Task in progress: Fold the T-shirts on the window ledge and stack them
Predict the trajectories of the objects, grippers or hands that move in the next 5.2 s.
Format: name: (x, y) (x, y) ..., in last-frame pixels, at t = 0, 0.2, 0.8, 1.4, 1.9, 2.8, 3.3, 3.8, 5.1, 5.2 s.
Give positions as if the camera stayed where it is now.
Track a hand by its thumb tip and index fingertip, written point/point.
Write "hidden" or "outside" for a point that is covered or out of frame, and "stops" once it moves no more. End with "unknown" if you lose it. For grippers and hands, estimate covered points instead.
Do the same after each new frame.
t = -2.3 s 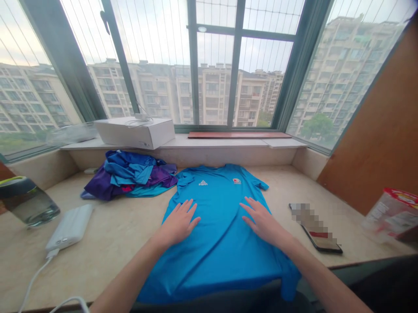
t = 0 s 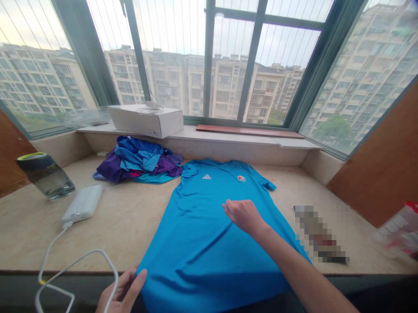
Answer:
turquoise T-shirt with white print: hidden hidden (215, 223) (215, 223) (215, 223) (217, 209) (215, 207) (217, 208) (222, 213) (222, 213)
right hand: (224, 205)/(230, 211) (219, 192)/(224, 196) (219, 194)/(218, 194) (215, 192)/(213, 191) (211, 195)/(209, 197) (239, 186)/(243, 180) stops

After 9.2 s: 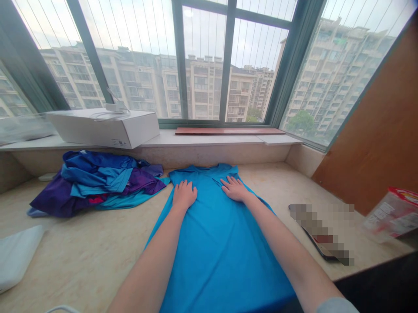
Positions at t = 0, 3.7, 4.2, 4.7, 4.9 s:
turquoise T-shirt with white print: (214, 226) (217, 254) (213, 223) stops
left hand: (195, 188)/(191, 182) outside (169, 195)/(168, 190) (166, 193)/(168, 188) (163, 187)/(163, 188)
right hand: (222, 186)/(221, 180) (316, 241)/(310, 234) (246, 184)/(244, 183) (240, 184)/(235, 183) (241, 181)/(237, 181)

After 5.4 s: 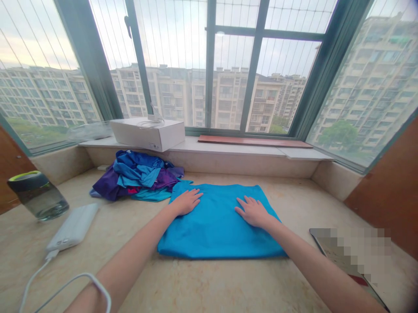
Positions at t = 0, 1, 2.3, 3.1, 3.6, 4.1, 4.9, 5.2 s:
turquoise T-shirt with white print: (221, 219) (228, 263) hidden (212, 241) (208, 235) (208, 235) (210, 278) (213, 306)
left hand: (199, 202)/(203, 194) outside/(202, 281) unknown
right hand: (236, 206)/(238, 197) outside (265, 276)/(247, 245) (228, 242)/(226, 225) (222, 243)/(217, 232) (215, 245)/(213, 240) outside (310, 312)/(298, 296)

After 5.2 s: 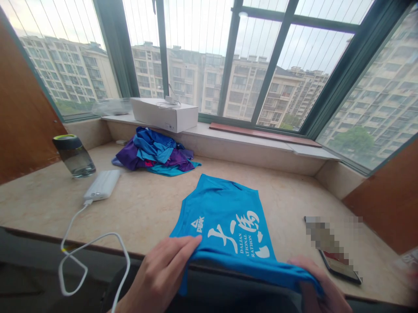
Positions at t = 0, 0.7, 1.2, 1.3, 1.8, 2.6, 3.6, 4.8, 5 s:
turquoise T-shirt with white print: (227, 230) (224, 200) (232, 182) (231, 184) (234, 185) (233, 181) (228, 200) (225, 188) (224, 190)
left hand: (183, 254)/(203, 241) (213, 197)/(216, 190) (209, 196)/(215, 190) (210, 197)/(215, 190) (204, 186)/(214, 184) (217, 200)/(219, 190) (214, 187)/(213, 183) (226, 214)/(233, 197) (220, 203)/(228, 201)
right hand: (293, 264)/(286, 254) (231, 205)/(232, 194) (232, 208)/(231, 198) (238, 209)/(236, 197) (241, 202)/(240, 202) (246, 203)/(239, 198) (246, 195)/(244, 188) (231, 207)/(224, 204) (232, 205)/(225, 198)

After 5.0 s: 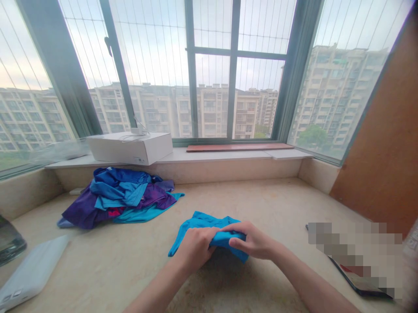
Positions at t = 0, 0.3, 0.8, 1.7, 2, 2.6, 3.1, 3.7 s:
turquoise T-shirt with white print: (212, 229) (216, 240) (222, 245) (236, 218) (230, 221) (224, 230) (219, 235) (236, 214)
left hand: (214, 243)/(223, 236) (208, 218)/(210, 225) (213, 224)/(215, 219) (199, 214)/(198, 207) (226, 249)/(220, 214) (211, 262)/(234, 249) (215, 246)/(215, 226) (210, 233)/(213, 221)
right hand: (228, 245)/(218, 235) (259, 244)/(224, 220) (235, 214)/(227, 214) (246, 202)/(245, 196) (236, 212)/(235, 202) (247, 206)/(244, 212) (228, 243)/(222, 224) (233, 222)/(231, 212)

